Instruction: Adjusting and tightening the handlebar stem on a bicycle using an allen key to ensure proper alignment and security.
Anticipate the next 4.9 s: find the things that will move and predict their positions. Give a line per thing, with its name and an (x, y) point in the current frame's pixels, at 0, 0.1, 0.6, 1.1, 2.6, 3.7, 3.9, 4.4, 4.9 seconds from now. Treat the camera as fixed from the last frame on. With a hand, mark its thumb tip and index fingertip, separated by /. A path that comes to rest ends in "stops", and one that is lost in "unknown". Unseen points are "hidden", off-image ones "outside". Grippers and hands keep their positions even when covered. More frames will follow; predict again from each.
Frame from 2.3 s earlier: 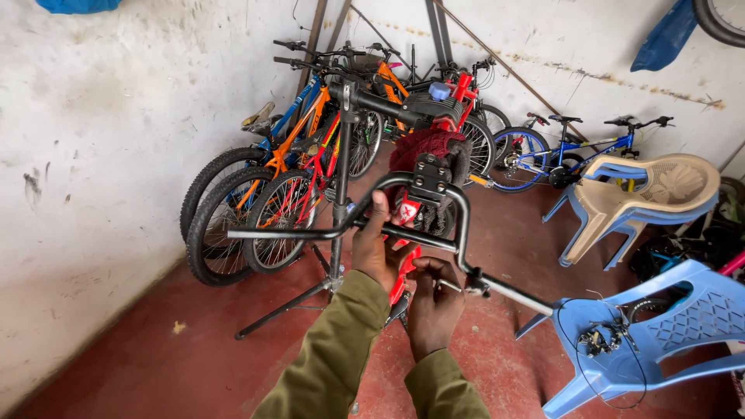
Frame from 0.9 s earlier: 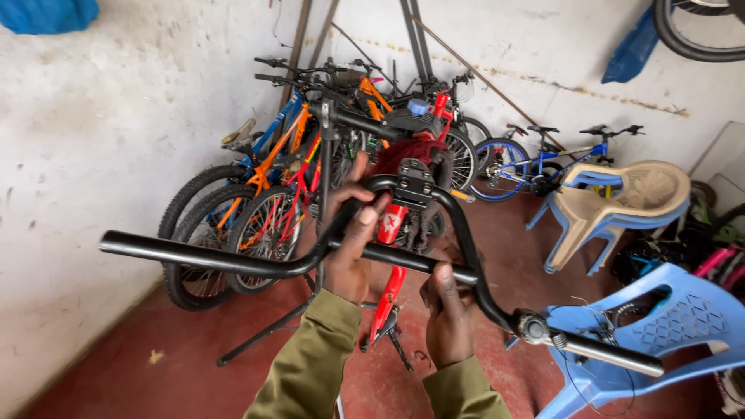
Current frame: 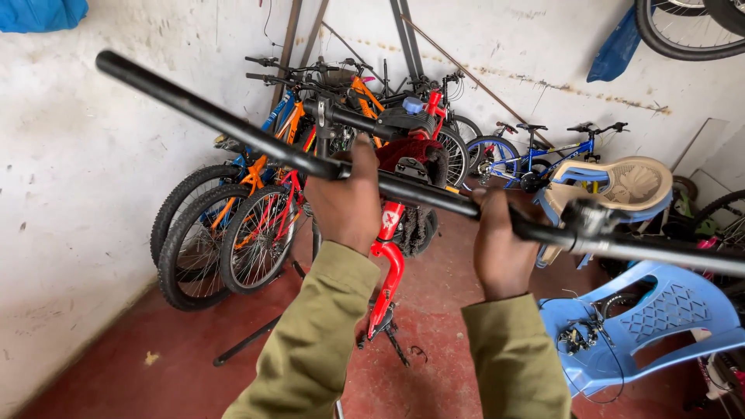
black handlebar with stem and red fork: (417, 193) (428, 183) (434, 139) (425, 154) (433, 154) (433, 154) (436, 156) (433, 153) (439, 157)
silver allen key: hidden hidden (485, 180) hidden hidden (416, 170) (421, 174) (394, 171) hidden
left hand: (365, 141)/(377, 165) (374, 123)/(373, 159) (406, 90)/(385, 160) (373, 146)/(378, 182) (386, 164)/(389, 181) (415, 173)/(398, 187) (425, 220)/(398, 197) (417, 211)/(411, 174) (407, 219)/(400, 201)
right hand: (479, 189)/(472, 208) (494, 171)/(482, 192) (490, 139)/(480, 170) (482, 146)/(468, 180) (415, 168)/(399, 153) (427, 194)/(429, 158) (441, 195)/(436, 158) (384, 192)/(390, 177) (374, 173)/(378, 161)

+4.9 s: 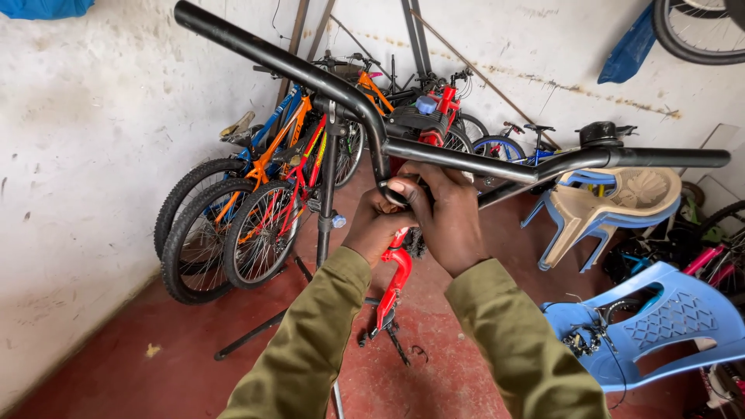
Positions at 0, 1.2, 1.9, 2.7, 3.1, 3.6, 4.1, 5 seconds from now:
silver allen key: hidden (447, 178) (431, 171) (423, 172) (424, 177) (426, 177) (432, 181) (422, 186)
left hand: (421, 223)/(415, 205) (443, 219)/(436, 178) (432, 204)/(427, 172) (430, 203)/(422, 177) (430, 206)/(420, 180) (424, 169)/(426, 136) (413, 133)/(404, 172) (404, 113)/(401, 150)
right hand: (394, 179)/(399, 165) (440, 191)/(439, 169) (451, 187)/(434, 159) (449, 182)/(430, 156) (449, 192)/(429, 171) (450, 205)/(439, 171) (446, 192)/(452, 193) (434, 203)/(421, 178)

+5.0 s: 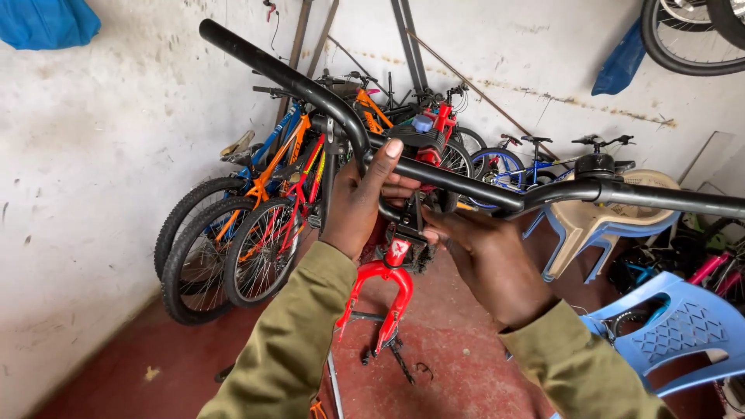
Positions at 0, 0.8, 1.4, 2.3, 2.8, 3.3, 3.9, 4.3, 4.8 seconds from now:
black handlebar with stem and red fork: (445, 180) (413, 172) (442, 183) (424, 182) (438, 184) (464, 185) (459, 185) (454, 184) (445, 184)
silver allen key: (419, 212) (423, 212) (434, 216) hidden hidden (425, 213) (422, 204) (416, 202) (406, 199)
left hand: (399, 141)/(397, 176) (433, 248)/(400, 192) (444, 217)/(378, 186) (408, 205)/(388, 196) (417, 192)/(405, 207) (385, 200)/(408, 189) (387, 203)/(403, 201) (388, 200)/(398, 203) (395, 196)/(400, 204)
right hand: (432, 228)/(418, 204) (432, 230)/(414, 189) (449, 252)/(438, 194) (390, 203)/(445, 185) (410, 228)/(449, 173) (403, 226)/(419, 245) (411, 211)/(394, 225) (399, 209)/(386, 222) (380, 206)/(371, 220)

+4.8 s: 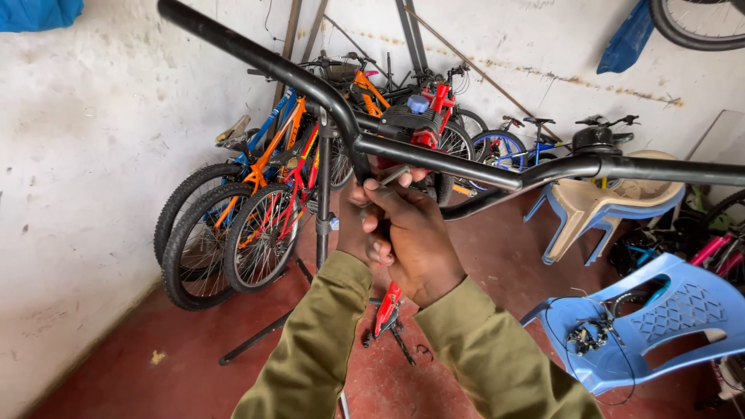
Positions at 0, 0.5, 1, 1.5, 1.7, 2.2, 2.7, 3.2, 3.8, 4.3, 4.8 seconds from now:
black handlebar with stem and red fork: (438, 161) (431, 156) (428, 156) (430, 157) (430, 156) (430, 154) (430, 156) (444, 163) (443, 181) (443, 184) (438, 198)
silver allen key: (395, 176) (419, 175) (417, 173) (418, 172) (416, 174) (410, 173) (411, 172) hidden hidden (437, 189) (437, 190)
left hand: (386, 174)/(391, 182) (405, 174)/(383, 180) (402, 171)/(379, 185) (403, 172)/(378, 187) (405, 173)/(379, 187) (398, 162)/(377, 183) (400, 165)/(375, 185) (385, 145)/(393, 160) (332, 64)/(344, 157) (364, 91)/(372, 177) (410, 120)/(386, 186)
right hand: (368, 183)/(358, 198) (444, 181)/(428, 205) (436, 181)/(424, 207) (435, 191)/(436, 189) (434, 189)/(424, 170) (442, 199)/(419, 170) (436, 198)/(419, 167) (427, 199)/(439, 171) (423, 182)/(422, 174) (426, 195)/(449, 199) (426, 194)/(449, 199)

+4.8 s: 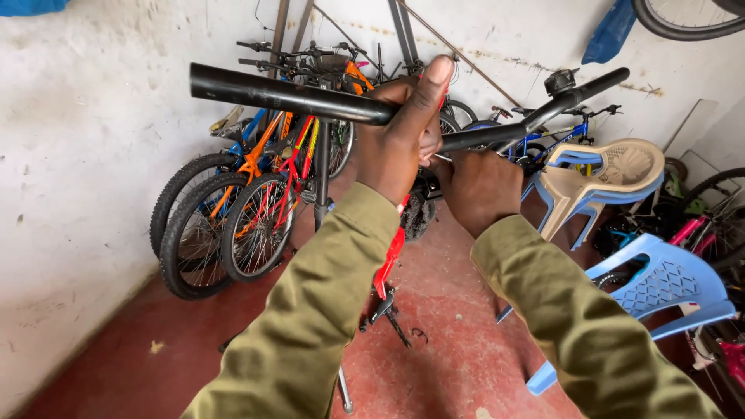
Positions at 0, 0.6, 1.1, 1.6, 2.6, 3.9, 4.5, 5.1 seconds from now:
black handlebar with stem and red fork: (460, 139) (474, 137) (447, 125) (456, 122) (450, 118) (450, 129) stops
silver allen key: (442, 158) hidden hidden (449, 166) (442, 164) (438, 169) (439, 167) (414, 160)
left hand: (441, 68)/(413, 134) (435, 67)/(428, 126) (415, 47)/(391, 115) (395, 37)/(372, 96) (377, 26)/(364, 85) (431, 151)/(428, 162) (430, 157)/(429, 159) (431, 162)/(427, 162)
right hand: (433, 161)/(452, 167) (454, 170)/(455, 178) (440, 148)/(455, 147) (459, 170)/(455, 154) (468, 175)/(451, 150) (461, 164)/(443, 169) (447, 178)/(446, 157) (418, 163)/(421, 146)

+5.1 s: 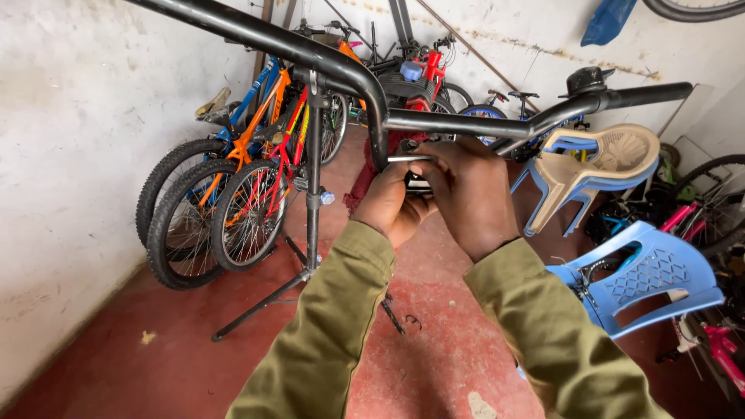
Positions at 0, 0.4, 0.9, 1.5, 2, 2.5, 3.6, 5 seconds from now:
black handlebar with stem and red fork: (452, 123) (457, 122) (453, 122) (446, 121) (450, 123) (445, 121) (436, 121) (453, 125)
silver allen key: (409, 158) (416, 145) (430, 153) (446, 161) (434, 165) (431, 164) (427, 168) (403, 162)
left hand: (426, 158)/(423, 157) (415, 153)/(385, 148) (405, 159)/(424, 130) (397, 159)/(416, 136) (402, 158)/(417, 139) (389, 146)/(401, 143) (394, 141)/(397, 148) (404, 158)/(407, 151)
right hand: (413, 162)/(416, 143) (430, 154)/(434, 142) (428, 169)/(426, 135) (437, 171)/(436, 157) (444, 159)/(437, 151) (449, 159)/(442, 151) (439, 165)/(443, 162) (413, 166)/(430, 165)

